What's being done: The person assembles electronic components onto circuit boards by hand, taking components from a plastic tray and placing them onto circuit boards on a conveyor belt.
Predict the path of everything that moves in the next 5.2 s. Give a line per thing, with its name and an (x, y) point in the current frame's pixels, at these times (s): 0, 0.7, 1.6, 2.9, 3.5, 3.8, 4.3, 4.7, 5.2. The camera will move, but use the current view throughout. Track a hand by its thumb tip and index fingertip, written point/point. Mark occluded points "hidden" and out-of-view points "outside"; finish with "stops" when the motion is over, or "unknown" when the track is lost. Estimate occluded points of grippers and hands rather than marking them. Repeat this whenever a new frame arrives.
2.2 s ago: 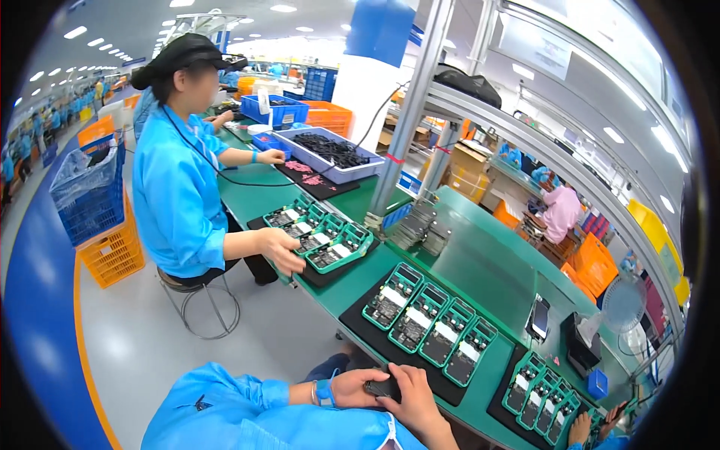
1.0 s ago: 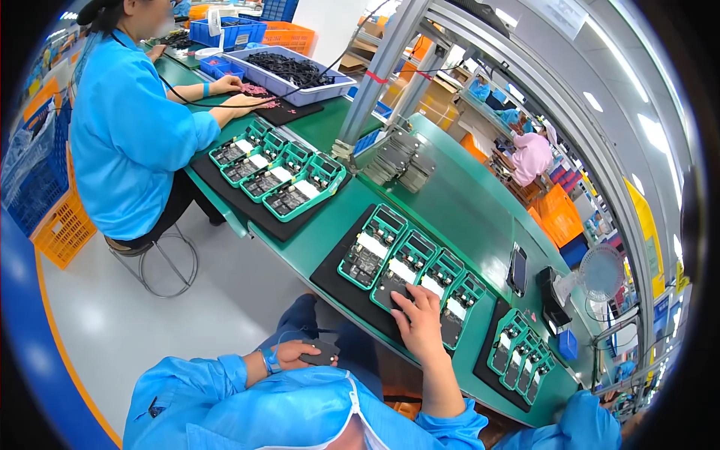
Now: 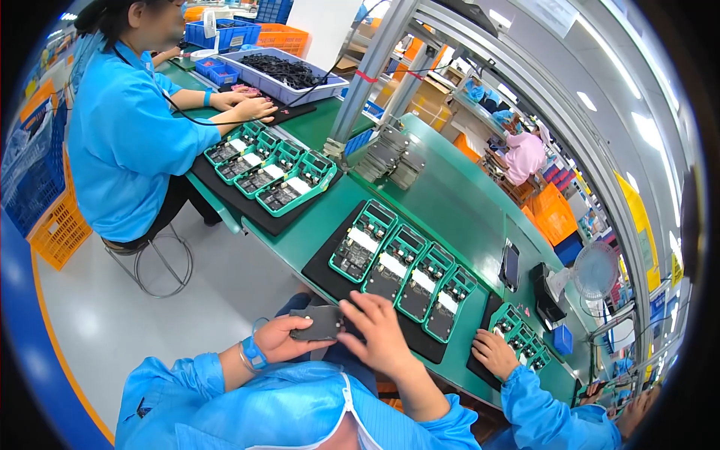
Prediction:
black mat with four green device housings: (396, 276) (396, 276) (396, 276) (396, 277) (434, 303) (492, 341) (514, 360) (518, 354) (518, 354)
stack of dark gray cover plates: (315, 324) (309, 338) (300, 343) (302, 342) (305, 343) (308, 348) (313, 348) (309, 345) (300, 338)
dark gray cover plate: (382, 286) hidden hidden (380, 283) (413, 314) (476, 354) (508, 373) hidden hidden
dark gray cover plate: (325, 321) (352, 256) (348, 257) (350, 257) (386, 292) (457, 334) (495, 358) hidden hidden
left hand: (310, 322)/(332, 314) (306, 336)/(325, 335) (300, 339)/(314, 343) (301, 337)/(314, 345) (305, 341)/(315, 349) (310, 344)/(317, 354) (314, 346)/(322, 354) (310, 341)/(321, 349) (301, 335)/(314, 341)
right hand: (346, 335)/(346, 305) (362, 279)/(360, 260) (336, 293)/(355, 261) (461, 326)/(456, 314) (488, 343)/(488, 331) (525, 377)/(528, 368) (542, 394)/(542, 390) (418, 293)/(413, 285) (293, 209)/(291, 212)

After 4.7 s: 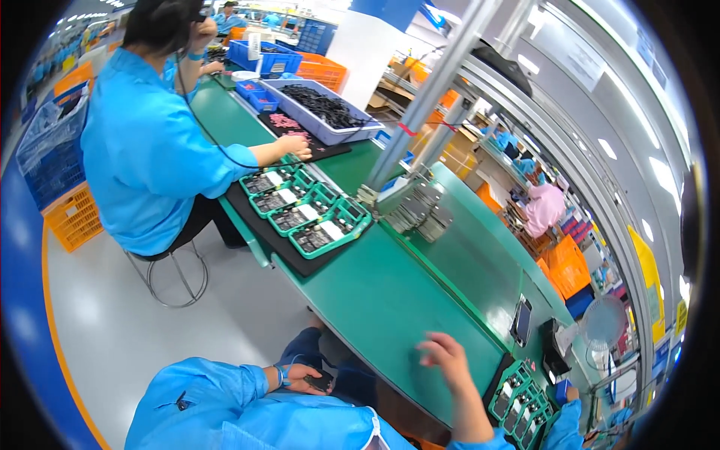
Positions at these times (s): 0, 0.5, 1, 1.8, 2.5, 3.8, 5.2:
black mat with four green device housings: (302, 211) (301, 211) (340, 256) (417, 322) stops
stack of dark gray cover plates: (318, 380) (311, 372) (315, 376) (318, 378) (366, 387) (327, 374) (358, 381)
dark gray cover plate: hidden hidden hidden hidden (370, 386) (451, 365) hidden
left hand: (320, 377)/(329, 385) (313, 370)/(323, 377) (316, 375)/(326, 379) (321, 378)/(328, 381) (365, 386)/(375, 382) (327, 370)/(342, 374) (361, 378)/(374, 376)
right hand: (433, 344)/(429, 336) (326, 253)/(323, 256) (384, 306)/(385, 313) (459, 390)/(462, 385) (370, 408)/(378, 387) (424, 390)/(430, 376) (427, 367)/(428, 351)

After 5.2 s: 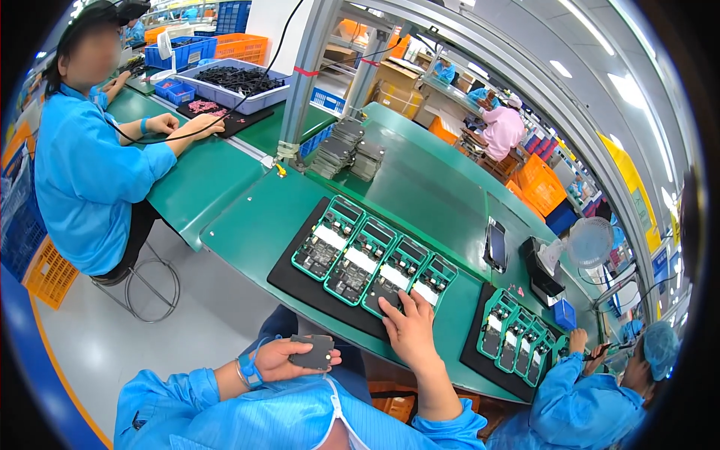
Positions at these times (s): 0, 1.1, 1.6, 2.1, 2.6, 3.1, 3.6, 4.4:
stack of dark gray cover plates: (312, 352) (304, 346) (298, 349) (294, 342) (282, 335) (283, 356) stops
dark gray cover plate: hidden (314, 343) (352, 281) stops
dark gray cover plate: hidden hidden hidden hidden (295, 331) (316, 257) stops
left hand: (311, 348)/(330, 342) (298, 344)/(318, 334) (296, 347)/(318, 337) (292, 341)/(311, 330) (275, 327)/(299, 319) (286, 351)/(299, 354) (284, 344)/(298, 350) (282, 344)/(297, 351)
right hand: (387, 321)/(382, 302) (325, 369)/(315, 345) (351, 304)/(348, 286) (340, 314)/(343, 293) (304, 356)/(289, 329) (313, 278)/(309, 258) (316, 275)/(310, 257) (287, 295)/(310, 256)

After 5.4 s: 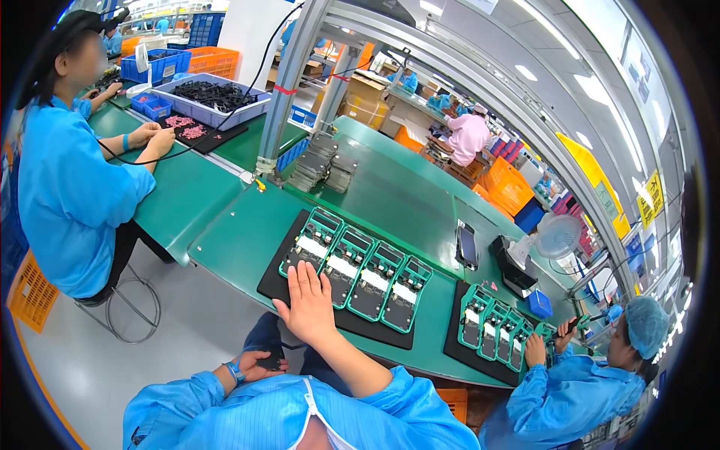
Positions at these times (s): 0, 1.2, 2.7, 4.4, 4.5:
left hand: (269, 354)/(283, 361) (277, 356)/(291, 364) (278, 358)/(296, 366) (275, 360)/(285, 365) (274, 365)/(292, 372)

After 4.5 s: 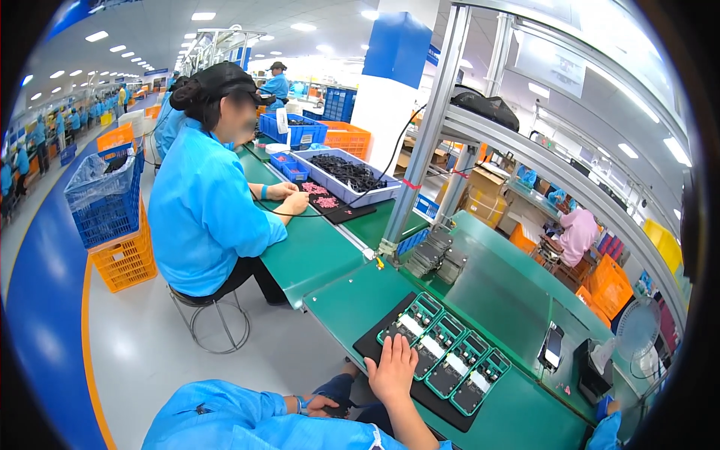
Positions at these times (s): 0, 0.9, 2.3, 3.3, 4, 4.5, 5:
stack of dark gray cover plates: (335, 408) (338, 408) (326, 398) (324, 400) (331, 403) stops
left hand: (338, 405)/(350, 416) (342, 404)/(348, 413) (328, 395)/(333, 400) (342, 396)/(348, 405) (332, 397)/(339, 406) unknown

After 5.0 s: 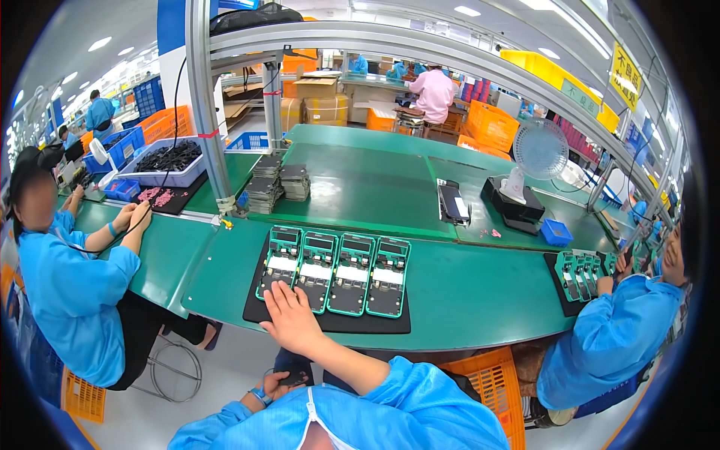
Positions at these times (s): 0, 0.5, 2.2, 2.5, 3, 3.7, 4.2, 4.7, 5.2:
black mat with four green device housings: (333, 279) (333, 279) (333, 279) (333, 279) (332, 277) (407, 286) (511, 289) (522, 294) (522, 294)
stack of dark gray cover plates: (292, 376) (293, 375) (293, 374) (294, 373) (295, 373) (298, 375) stops
dark gray cover plate: (385, 299) (385, 299) (385, 299) (385, 299) (385, 297) (461, 303) (548, 303) (553, 309) (553, 309)
dark gray cover plate: (347, 297) (347, 297) (347, 297) (347, 297) (352, 295) (427, 305) (528, 304) (536, 309) (536, 309)
dark gray cover plate: (313, 292) (313, 292) (313, 292) (313, 292) (315, 292) (392, 304) (507, 303) (518, 307) (518, 307)
dark gray cover plate: (274, 282) (274, 282) (274, 282) (274, 282) (280, 285) (357, 296) (484, 296) (495, 301) (495, 301)
right hand: (264, 324)/(268, 292) (264, 324)/(267, 293) (276, 330)/(271, 309) (374, 314)/(378, 295) (411, 302)/(416, 288) (477, 302)/(486, 285) (555, 300)/(562, 292) (360, 335)/(347, 318) (320, 337)/(327, 314)

